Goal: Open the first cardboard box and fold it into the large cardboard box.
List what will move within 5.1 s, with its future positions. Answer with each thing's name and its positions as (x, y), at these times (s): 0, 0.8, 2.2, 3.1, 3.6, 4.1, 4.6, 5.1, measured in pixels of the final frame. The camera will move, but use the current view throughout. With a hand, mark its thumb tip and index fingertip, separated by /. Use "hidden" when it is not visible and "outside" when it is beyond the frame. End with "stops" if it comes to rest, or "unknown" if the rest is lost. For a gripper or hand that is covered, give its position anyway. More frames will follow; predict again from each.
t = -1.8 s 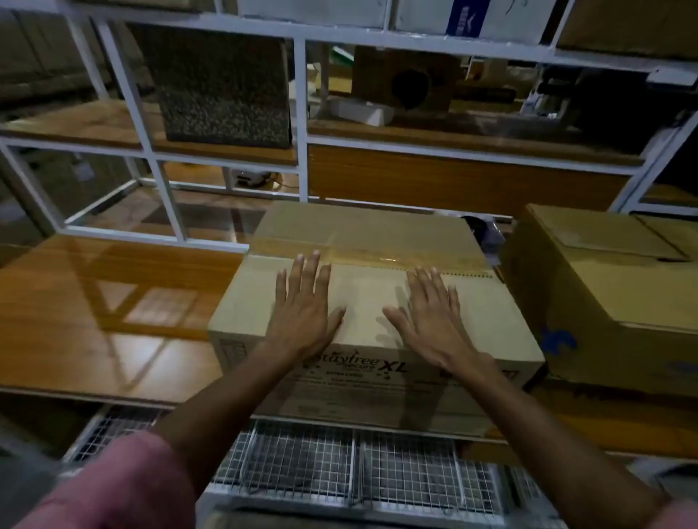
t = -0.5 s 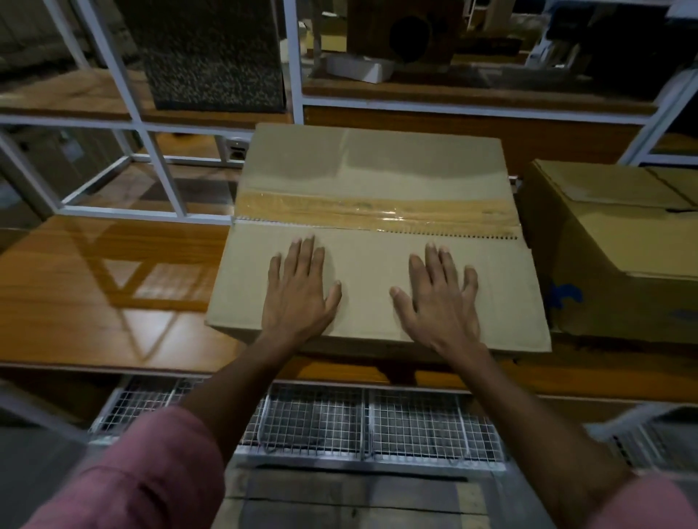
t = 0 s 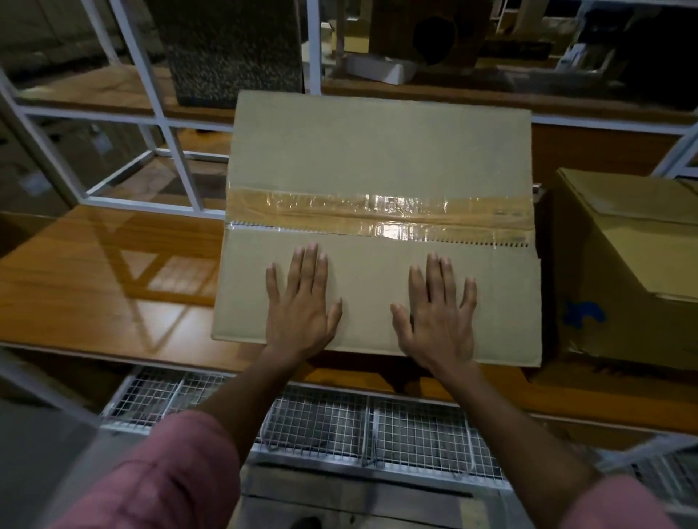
large beige cardboard box: (380, 235) (373, 209) (372, 209) (372, 213) (376, 236) (378, 251) (370, 246) (371, 254)
left hand: (338, 298)/(317, 253) (337, 283)/(317, 242) (347, 237)/(330, 200) (366, 112)/(345, 74) (362, 148)/(334, 101) (352, 209)/(332, 124) (330, 246)/(322, 157) (336, 148)/(314, 161)
right hand: (398, 305)/(420, 267) (386, 284)/(406, 254) (372, 249)/(386, 220) (382, 118)/(404, 83) (388, 150)/(413, 106) (407, 231)/(422, 130) (391, 177)/(407, 156) (414, 171)/(422, 160)

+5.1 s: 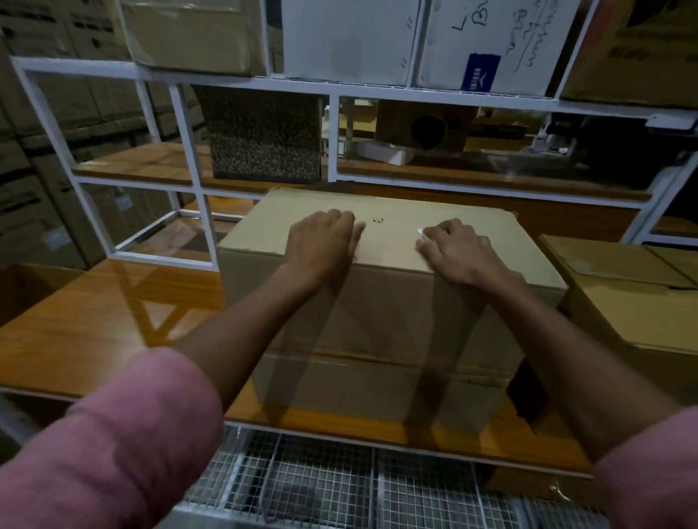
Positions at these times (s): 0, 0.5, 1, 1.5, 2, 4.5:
large beige cardboard box: (387, 305) (387, 305) (390, 304) (370, 340) (361, 334) (346, 337)
left hand: (361, 222)/(342, 231) (346, 261)/(338, 245) (333, 309)/(327, 279) (339, 341)/(326, 307) (332, 330)/(324, 319) (337, 358)/(339, 342)
right hand: (421, 239)/(426, 230) (430, 275)/(449, 253) (432, 326)/(455, 289) (408, 364)/(424, 332) (389, 336)/(395, 326) (355, 370)/(349, 349)

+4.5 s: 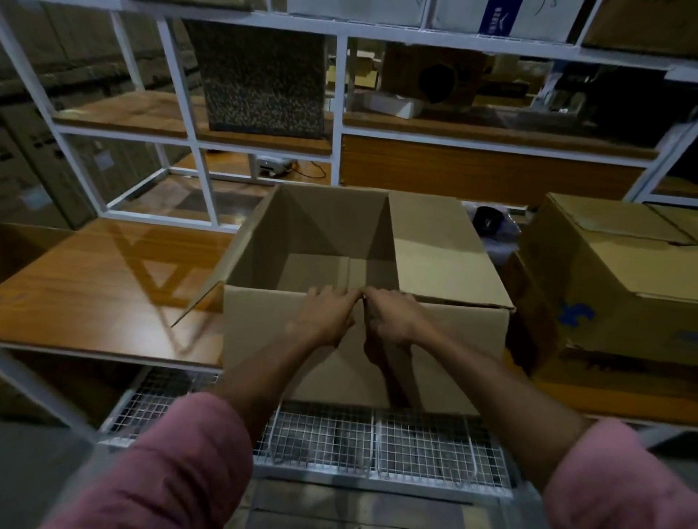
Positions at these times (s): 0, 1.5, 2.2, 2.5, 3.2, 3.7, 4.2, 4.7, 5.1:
large beige cardboard box: (362, 289) (318, 311) (308, 302) (312, 301) (339, 302) (343, 294) (343, 293) (347, 289) (369, 269)
left hand: (353, 309)/(354, 295) (356, 302)/(348, 306) (390, 305)/(379, 312) (401, 306)/(387, 314) (416, 342)/(401, 325) (360, 338)/(355, 330) (362, 334)/(358, 330) (368, 321)/(364, 317) (422, 307)/(400, 285)
right hand: (373, 320)/(365, 301) (366, 307)/(378, 271) (454, 311)/(462, 280) (470, 313)/(471, 281) (418, 342)/(419, 319) (418, 345)/(417, 339) (418, 343)/(418, 337) (420, 334)/(422, 326) (441, 301)/(447, 288)

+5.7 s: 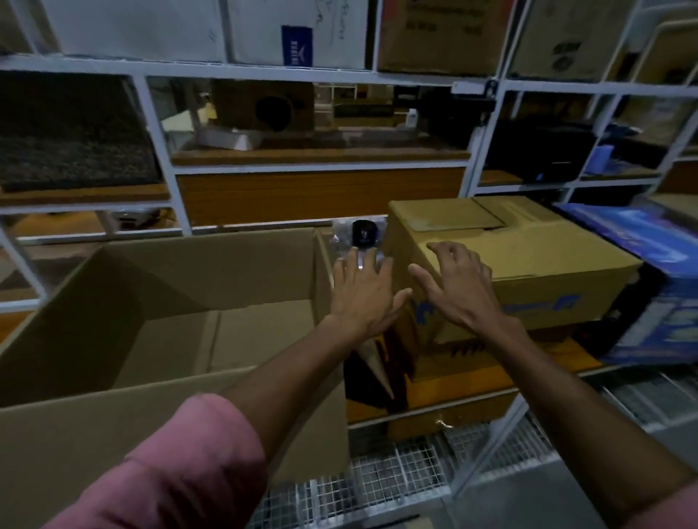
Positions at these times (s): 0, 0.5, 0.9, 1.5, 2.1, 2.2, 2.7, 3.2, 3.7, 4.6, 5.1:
yellow Flipkart cardboard box: (502, 267) (491, 255) (497, 260) (494, 256) (514, 208) (517, 193) (526, 211) (527, 205) (534, 179) (526, 257) (530, 248)
left hand: (409, 286)/(389, 255) (462, 250)/(440, 231) (461, 229)/(436, 218) (444, 219)/(417, 210) (458, 183)/(435, 149) (461, 180)/(441, 136) (442, 220)/(436, 161) (443, 195)/(441, 131) (435, 225)/(442, 192) (481, 301)/(461, 276) (509, 278)/(490, 240)
right hand: (415, 264)/(430, 245) (478, 246)/(491, 241) (503, 237)/(515, 227) (521, 211)/(524, 205) (556, 190)/(568, 166) (560, 188)/(584, 155) (567, 216)/(621, 164) (576, 198)/(605, 137) (586, 223)/(616, 197) (538, 274)/(543, 266) (493, 241)/(479, 232)

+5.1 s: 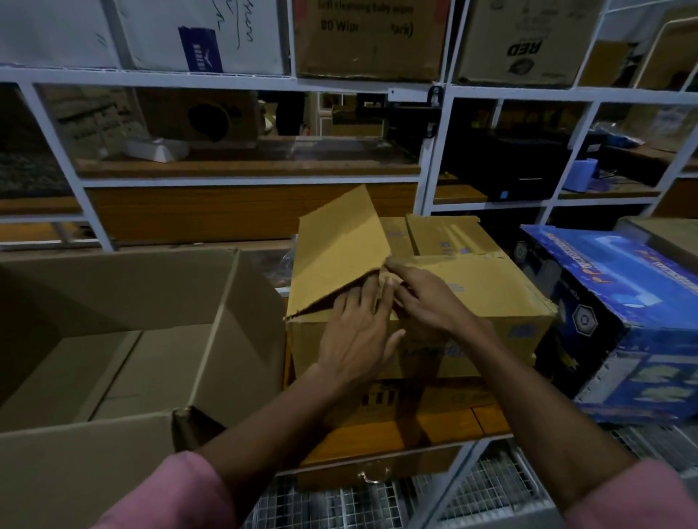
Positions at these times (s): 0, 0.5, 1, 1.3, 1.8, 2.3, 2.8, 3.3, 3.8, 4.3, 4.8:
yellow Flipkart cardboard box: (414, 294) (411, 290) (405, 291) (412, 288) (397, 325) (401, 312) (406, 320) (408, 315) (399, 315) (391, 330) (391, 319)
left hand: (401, 326)/(383, 278) (346, 276)/(323, 264) (357, 237)/(338, 227) (363, 177)/(348, 200) (379, 335)/(377, 318) (376, 324)/(367, 322) (442, 309)/(430, 319) (436, 303)/(419, 314) (412, 319)/(382, 323) (392, 312)/(380, 333) (391, 272)/(379, 267)
right hand: (389, 279)/(383, 266) (375, 281)/(377, 273) (378, 214)/(383, 223) (407, 187)/(417, 201) (391, 324)/(384, 305) (393, 305)/(406, 307) (493, 280)/(526, 262) (458, 302)/(455, 301) (439, 336)/(443, 329) (433, 315)/(430, 331) (390, 267)/(395, 219)

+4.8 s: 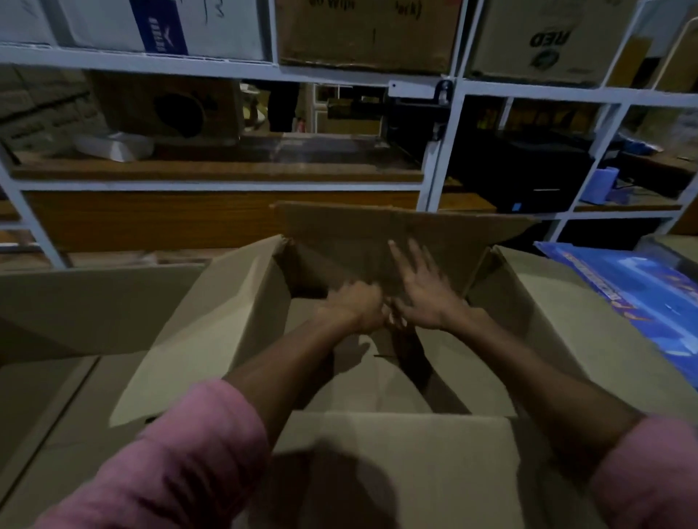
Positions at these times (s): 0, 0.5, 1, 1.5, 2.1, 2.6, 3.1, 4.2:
yellow Flipkart cardboard box: (387, 365) (388, 340) (392, 344) (391, 392) (417, 405) (428, 398) (429, 357) outside
left hand: (389, 308)/(373, 299) (386, 256)/(370, 221) (379, 270)/(367, 239) (399, 383)/(376, 370) (366, 468)/(336, 406) (331, 471)/(289, 386) (296, 430)/(274, 385) outside
right hand: (387, 299)/(394, 241) (384, 257)/(393, 220) (383, 272)/(387, 242) (407, 387)/(406, 385) (516, 465)/(541, 424) (513, 474)/(548, 397) (528, 442)/(572, 402) outside

